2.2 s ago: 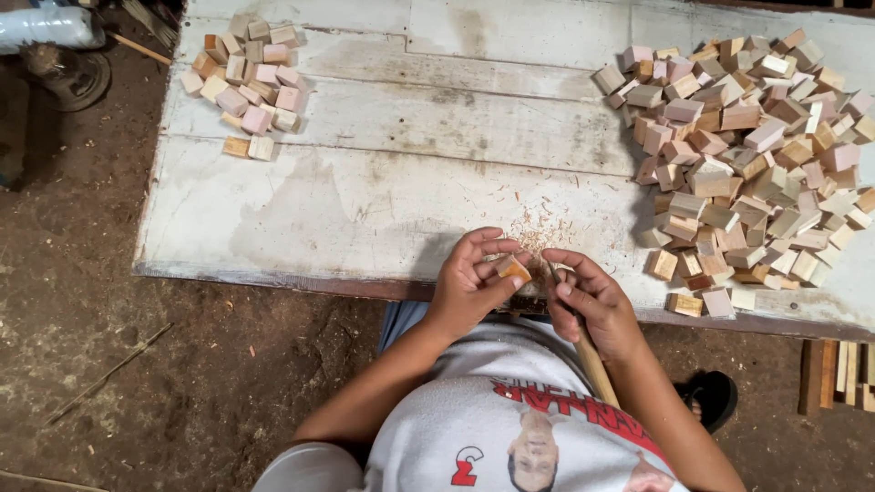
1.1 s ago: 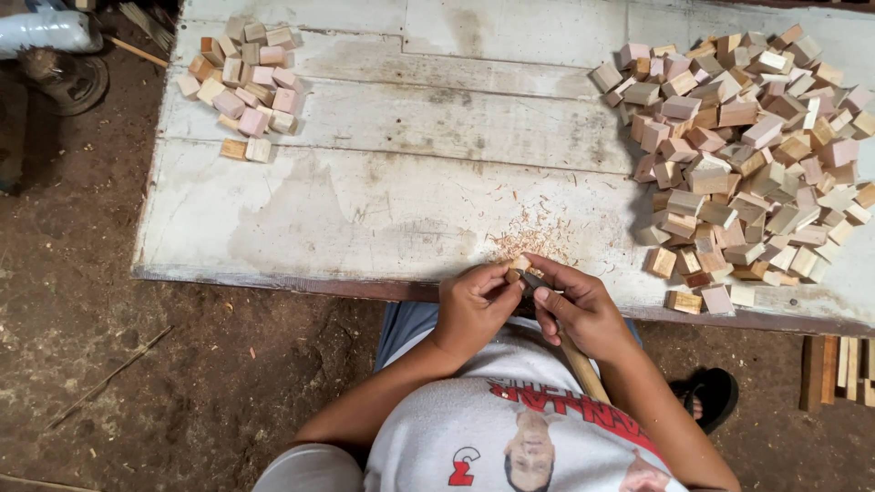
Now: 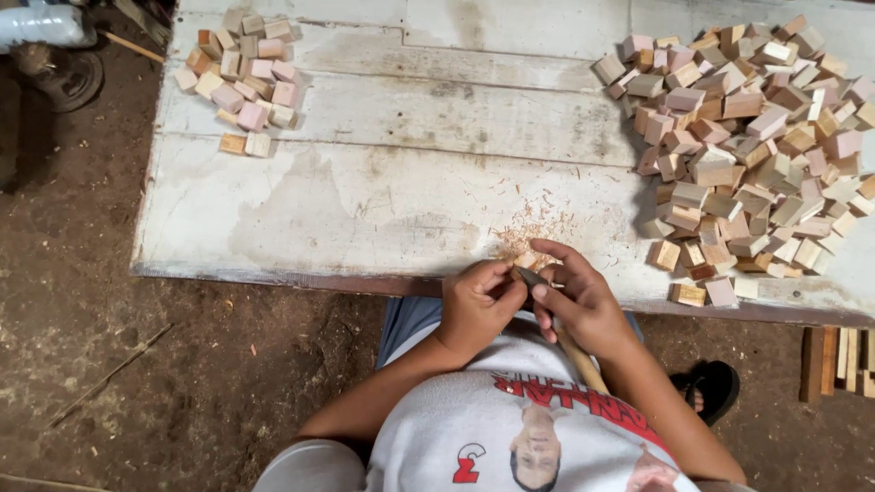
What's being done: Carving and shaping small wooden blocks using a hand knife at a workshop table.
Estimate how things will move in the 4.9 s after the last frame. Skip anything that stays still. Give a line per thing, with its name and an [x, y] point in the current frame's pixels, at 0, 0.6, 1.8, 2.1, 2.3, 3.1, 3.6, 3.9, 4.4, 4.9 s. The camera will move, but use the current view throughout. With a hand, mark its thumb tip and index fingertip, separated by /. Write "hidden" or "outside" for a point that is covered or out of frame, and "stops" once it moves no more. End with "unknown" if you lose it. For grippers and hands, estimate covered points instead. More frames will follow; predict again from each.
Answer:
long wooden-handled carving knife: [565, 339] [584, 336] [580, 348] [568, 348] [567, 347] [577, 343] [569, 351] [566, 354] [567, 350] [572, 346]
right hand: [536, 291]/[533, 243] [555, 276]/[542, 255] [552, 300]/[537, 268] [539, 304]/[526, 272] [536, 301]/[522, 275] [549, 291]/[535, 262] [536, 306]/[524, 261] [532, 306]/[520, 270] [533, 303]/[522, 266] [540, 293]/[525, 269]

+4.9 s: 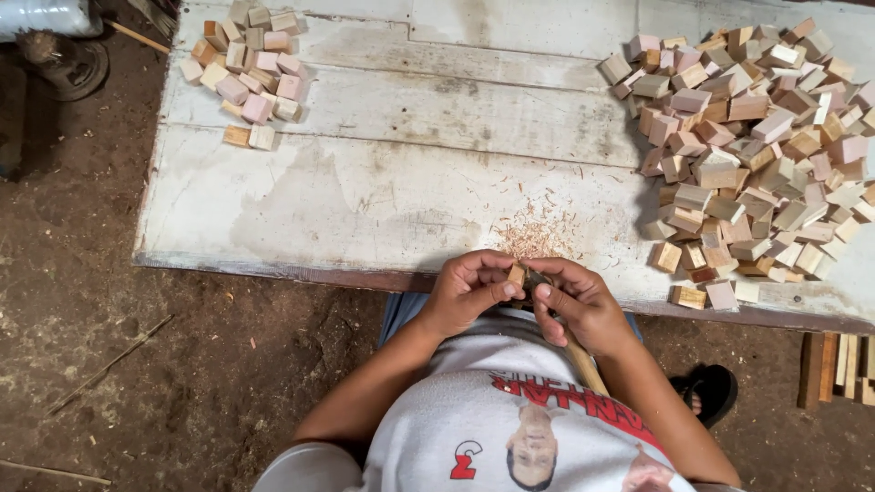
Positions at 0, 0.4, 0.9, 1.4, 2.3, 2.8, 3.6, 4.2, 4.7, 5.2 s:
long wooden-handled carving knife: [571, 344] [582, 342] [567, 351] [562, 350] [565, 349] [566, 347] [567, 343] [575, 338] [564, 315] [458, 209]
small orange-brown wooden block: [515, 276] [504, 268] [503, 280] [507, 274] [505, 279] [506, 269] [514, 265] [521, 278] [506, 265] [293, 143]
left hand: [516, 289]/[517, 261] [510, 277]/[518, 255] [514, 291]/[511, 276] [512, 287]/[506, 266] [514, 294]/[512, 271] [513, 283]/[516, 257] [512, 278]/[512, 254] [520, 296]/[519, 269] [504, 280]/[502, 250] [313, 149]/[288, 136]
right hand: [540, 291]/[525, 267] [558, 284]/[547, 248] [536, 299]/[519, 274] [530, 305]/[514, 268] [535, 302]/[516, 273] [533, 297]/[520, 268] [530, 293]/[516, 260] [546, 275]/[533, 255] [537, 257]/[526, 225] [349, 126]/[347, 106]

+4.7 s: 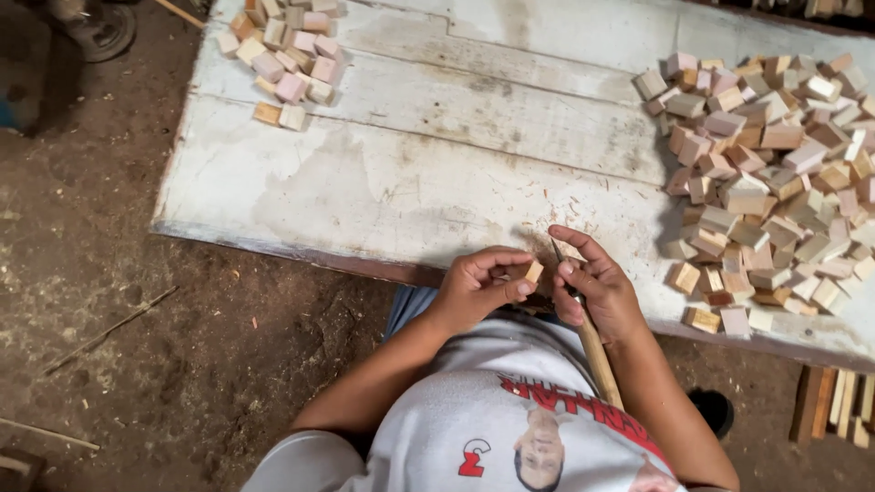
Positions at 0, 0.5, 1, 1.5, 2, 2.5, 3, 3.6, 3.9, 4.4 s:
long wooden-handled carving knife: [585, 328] [486, 212] [481, 205] [691, 365] [699, 415] [629, 357] [600, 364] [602, 368] [600, 367] [606, 362]
small orange-brown wooden block: [532, 272] [329, 129] [316, 113] stops
small pinkish wooden block: hidden hidden hidden hidden hidden [567, 258] [562, 271] [562, 276] [558, 281] [558, 285]
left hand: [529, 287]/[529, 257] [348, 137]/[326, 122] [320, 136]/[276, 110] [604, 199]/[612, 176] [710, 180]/[707, 153] [569, 260]/[577, 235] [558, 290]/[553, 267] [563, 296]/[555, 270] [560, 300]/[553, 275] [558, 303]/[554, 278]
right hand: [564, 267]/[555, 235] [387, 118]/[386, 97] [384, 113]/[382, 89] [709, 299]/[692, 265] [726, 351]/[708, 318] [614, 294]/[606, 261] [575, 307]/[572, 269] [576, 311]/[572, 270] [573, 309]/[567, 277] [585, 297]/[575, 273]

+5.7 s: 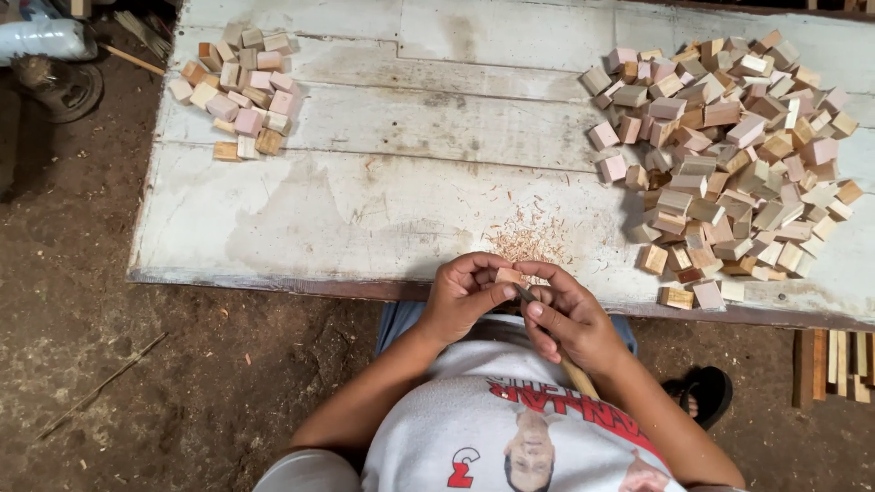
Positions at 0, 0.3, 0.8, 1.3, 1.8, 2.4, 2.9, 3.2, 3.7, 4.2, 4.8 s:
long wooden-handled carving knife: [563, 357] [563, 355] [566, 356] [565, 348] [564, 348] [568, 342] [559, 342] [561, 341] [592, 334] [591, 349] [573, 330]
small pinkish wooden block: [509, 277] [507, 277] [509, 279] [503, 278] [506, 272] [504, 261] [506, 265] [507, 269] [517, 269] [538, 265] [513, 257]
left hand: [516, 290]/[512, 263] [511, 290]/[508, 263] [512, 295]/[502, 269] [507, 291]/[499, 267] [505, 287]/[498, 260] [509, 277]/[507, 254] [509, 279]/[503, 255] [508, 281]/[503, 258] [517, 272]/[524, 257] [535, 273]/[539, 253] [518, 265]/[516, 251]
right hand: [531, 308]/[518, 273] [530, 305]/[516, 276] [531, 306]/[516, 274] [531, 295]/[515, 273] [527, 299]/[511, 269] [536, 289]/[520, 254] [524, 294]/[507, 256] [530, 289]/[511, 258] [570, 274]/[555, 244] [562, 295]/[549, 258] [546, 281]/[530, 251]

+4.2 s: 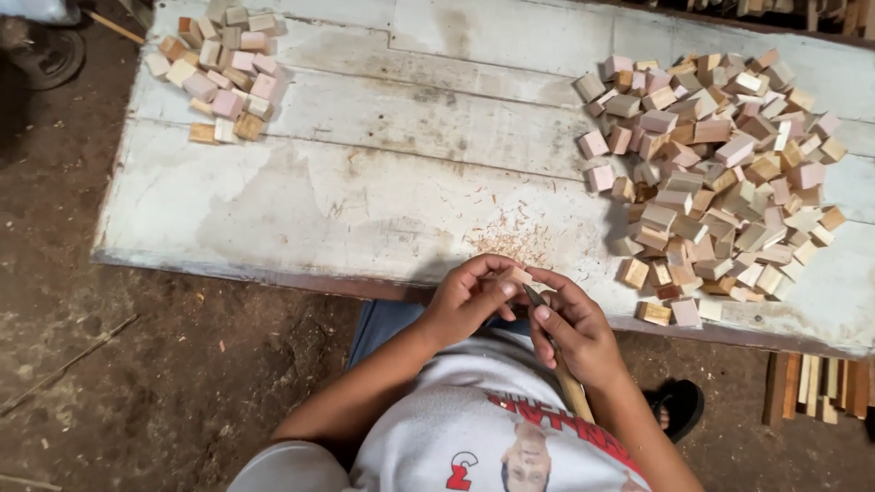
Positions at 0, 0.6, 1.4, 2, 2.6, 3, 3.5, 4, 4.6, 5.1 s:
long wooden-handled carving knife: [563, 369] [546, 350] [544, 350] [554, 345] [526, 352] [527, 354] stops
small pinkish wooden block: [517, 279] [492, 270] [492, 274] [480, 268] [486, 264] [489, 267] [482, 267] [488, 273] [483, 274] [482, 282]
left hand: [513, 288]/[519, 267] [496, 279]/[496, 264] [499, 286]/[502, 270] [485, 281]/[480, 239] [485, 281]/[483, 256] [484, 286]/[479, 266] [482, 283]/[476, 272] [491, 284]/[482, 273] [486, 284]/[488, 266] [492, 294]/[488, 276]
right hand: [539, 311]/[529, 273] [523, 297]/[510, 265] [517, 295]/[506, 272] [535, 291]/[528, 257] [501, 298]/[496, 256] [498, 299]/[495, 260] [505, 294]/[494, 264] [507, 295]/[496, 266] [507, 307]/[495, 267] [508, 303]/[493, 275]

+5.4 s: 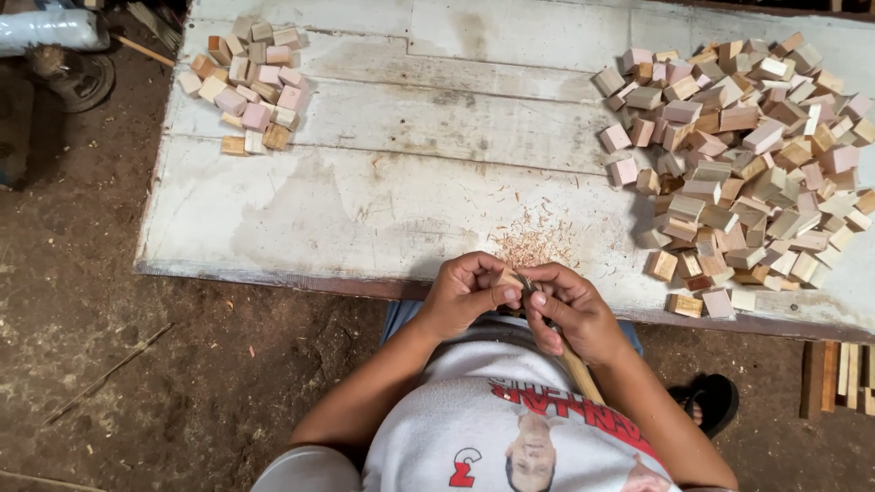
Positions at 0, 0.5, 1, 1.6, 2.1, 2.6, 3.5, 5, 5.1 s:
right hand: [537, 298]/[520, 275] [534, 303]/[521, 273] [538, 296]/[526, 268] [530, 300]/[518, 268] [525, 306]/[515, 264] [529, 301]/[517, 272] [545, 288]/[531, 266] [536, 299]/[522, 276] [551, 286]/[540, 266]

